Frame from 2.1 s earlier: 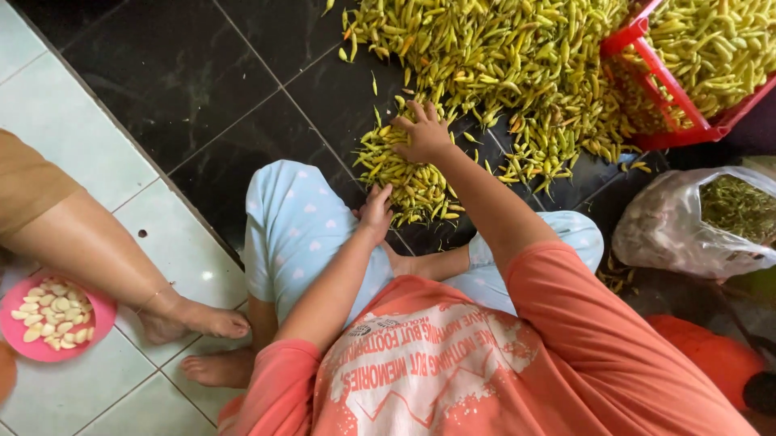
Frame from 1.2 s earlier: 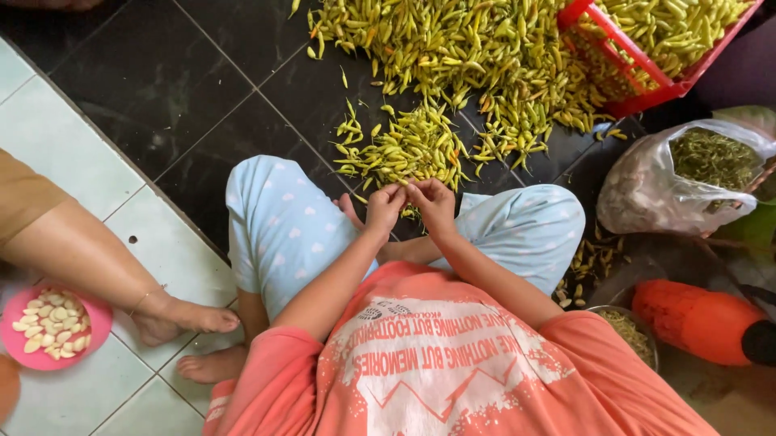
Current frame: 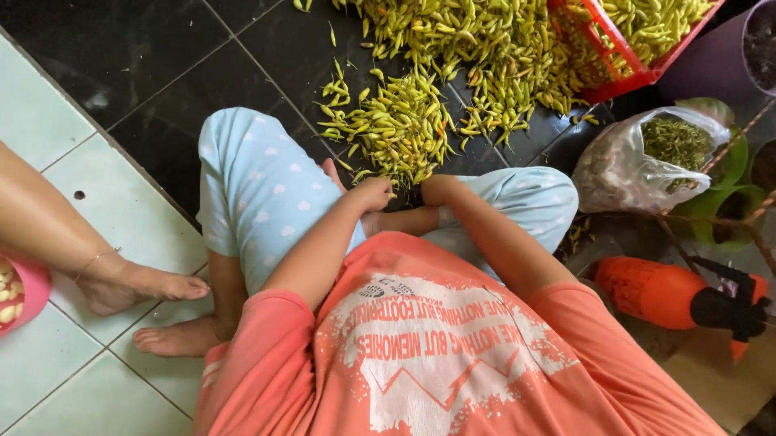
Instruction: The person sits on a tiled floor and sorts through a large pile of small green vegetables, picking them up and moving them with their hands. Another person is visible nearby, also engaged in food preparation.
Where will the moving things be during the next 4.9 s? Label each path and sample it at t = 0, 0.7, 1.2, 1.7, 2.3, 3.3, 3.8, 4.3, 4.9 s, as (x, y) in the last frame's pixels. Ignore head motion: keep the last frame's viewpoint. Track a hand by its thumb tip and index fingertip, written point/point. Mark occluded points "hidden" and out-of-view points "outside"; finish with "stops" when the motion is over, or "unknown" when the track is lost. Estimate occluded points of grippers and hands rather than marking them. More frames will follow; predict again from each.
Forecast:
handful of green chilies: hidden hidden hidden hidden hidden (378, 179) (369, 177) (390, 165) (362, 167)
left hand: (390, 192)/(389, 193) (367, 136)/(369, 139) (392, 198)/(384, 201) (373, 165)/(365, 181) (358, 143)/(366, 133) (387, 169)/(391, 167) (377, 161)/(375, 161) (408, 171)/(405, 163) (373, 150)/(369, 150)
right hand: (426, 198)/(428, 197) (387, 181)/(403, 191) (389, 190)/(397, 191) (401, 194)/(422, 195) (413, 183)/(427, 177) (421, 146)/(420, 133) (410, 135)/(413, 134) (410, 161)/(412, 164) (397, 137)/(399, 134)

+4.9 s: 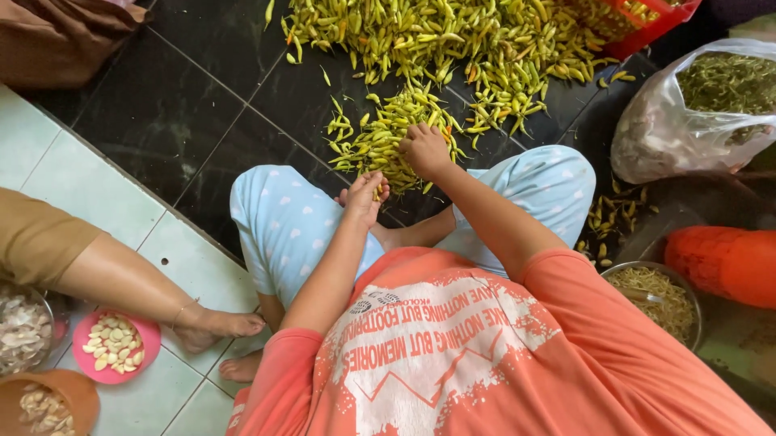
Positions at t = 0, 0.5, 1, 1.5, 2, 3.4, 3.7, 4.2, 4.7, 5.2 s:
left hand: (382, 173)/(380, 173) (386, 163)/(384, 164) (368, 169)/(366, 167) (393, 173)/(391, 173) (411, 186)/(408, 179) (403, 188)/(401, 183) (372, 175)/(377, 175) (399, 180)/(396, 178) (369, 176)/(370, 178) (372, 165)/(372, 165)
right hand: (404, 155)/(404, 151) (400, 162)/(406, 159) (408, 153)/(407, 139) (412, 169)/(406, 155) (409, 177)/(413, 178) (395, 158)/(399, 162) (378, 151)/(376, 149) (393, 175)/(395, 175) (368, 164)/(363, 152) (386, 162)/(385, 156)

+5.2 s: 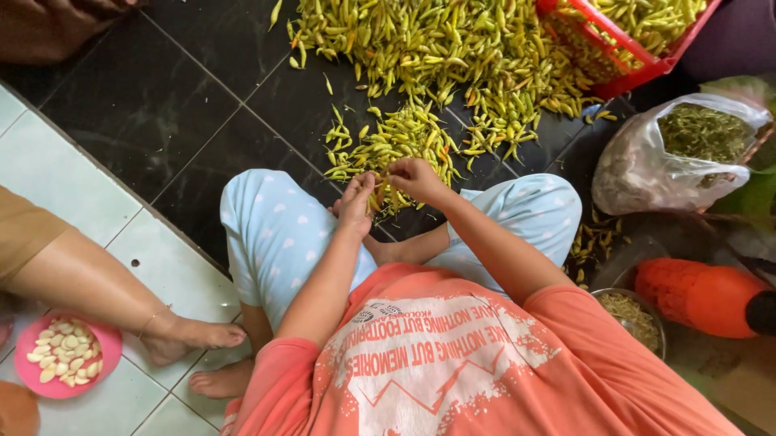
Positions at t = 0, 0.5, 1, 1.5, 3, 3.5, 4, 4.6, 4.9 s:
handful of green chilies: (372, 200) (400, 213) (398, 207) (390, 204) (384, 205) (383, 205) (369, 201) (384, 209) (394, 216)
left hand: (372, 176)/(371, 176) (403, 198)/(401, 196) (416, 206)/(406, 196) (407, 204)/(397, 196) (386, 182)/(379, 183) (381, 181)/(377, 181) (356, 182)/(362, 184) (386, 183)/(390, 189) (405, 204)/(407, 204)
right hand: (388, 175)/(387, 169) (409, 194)/(412, 192) (413, 194)/(416, 202) (400, 204)/(404, 195) (396, 187)/(402, 184) (399, 179)/(400, 185) (421, 189)/(424, 168) (426, 168)/(426, 162) (423, 179)/(421, 164)

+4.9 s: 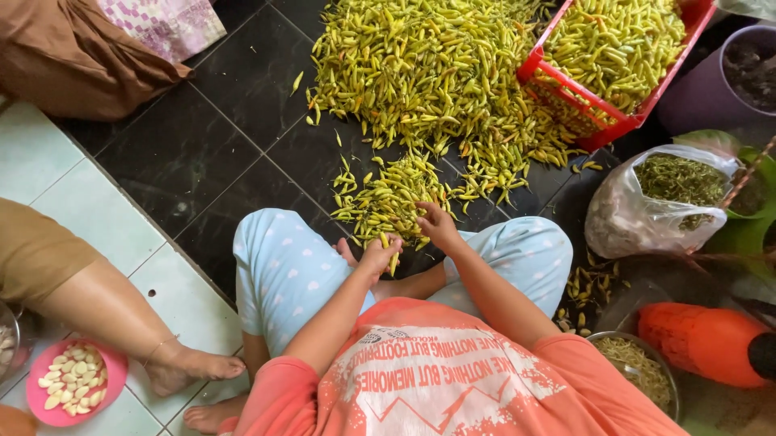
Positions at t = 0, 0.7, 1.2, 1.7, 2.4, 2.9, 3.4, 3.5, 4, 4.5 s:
handful of green chilies: (390, 251) (395, 258) (394, 258) (395, 257) (396, 253) (394, 228) (426, 220) (457, 192) (599, 62) hidden
left hand: (401, 240)/(402, 240) (408, 259)/(407, 252) (401, 237)/(405, 239) (404, 238)/(401, 236) (414, 245)/(407, 242) (399, 209)/(394, 207) (434, 220)/(442, 205) (439, 227)/(447, 214) (377, 225)/(375, 214) (380, 226)/(360, 219)
right hand: (417, 217)/(416, 204) (397, 252)/(391, 240) (404, 241)/(398, 237) (402, 243)/(406, 237) (404, 231)/(405, 236) (407, 203)/(396, 202) (426, 205)/(414, 203) (432, 210)/(421, 207) (641, 80)/(598, 72) (417, 224)/(431, 198)

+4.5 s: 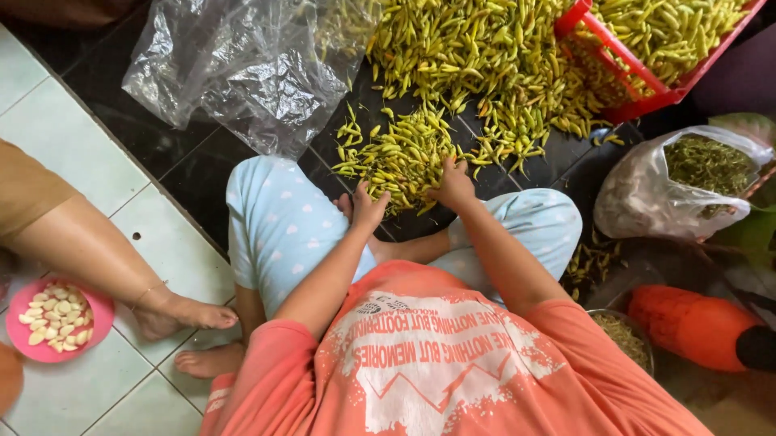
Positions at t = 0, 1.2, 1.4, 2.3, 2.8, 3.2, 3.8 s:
small bunch of green chilies: hidden (409, 212) (400, 213) (396, 218) (394, 207) (388, 212) (387, 208)
left hand: (387, 192)/(365, 182) (412, 221)/(414, 213) (405, 217)/(406, 212) (404, 200)/(406, 200) (403, 208)/(406, 202) (395, 191)/(395, 197) (394, 189)/(393, 192)
right hand: (425, 192)/(443, 165) (412, 206)/(413, 212) (421, 194)/(420, 203) (407, 201)/(413, 198) (429, 193)/(432, 181) (414, 157)/(419, 147) (412, 186)/(413, 180)

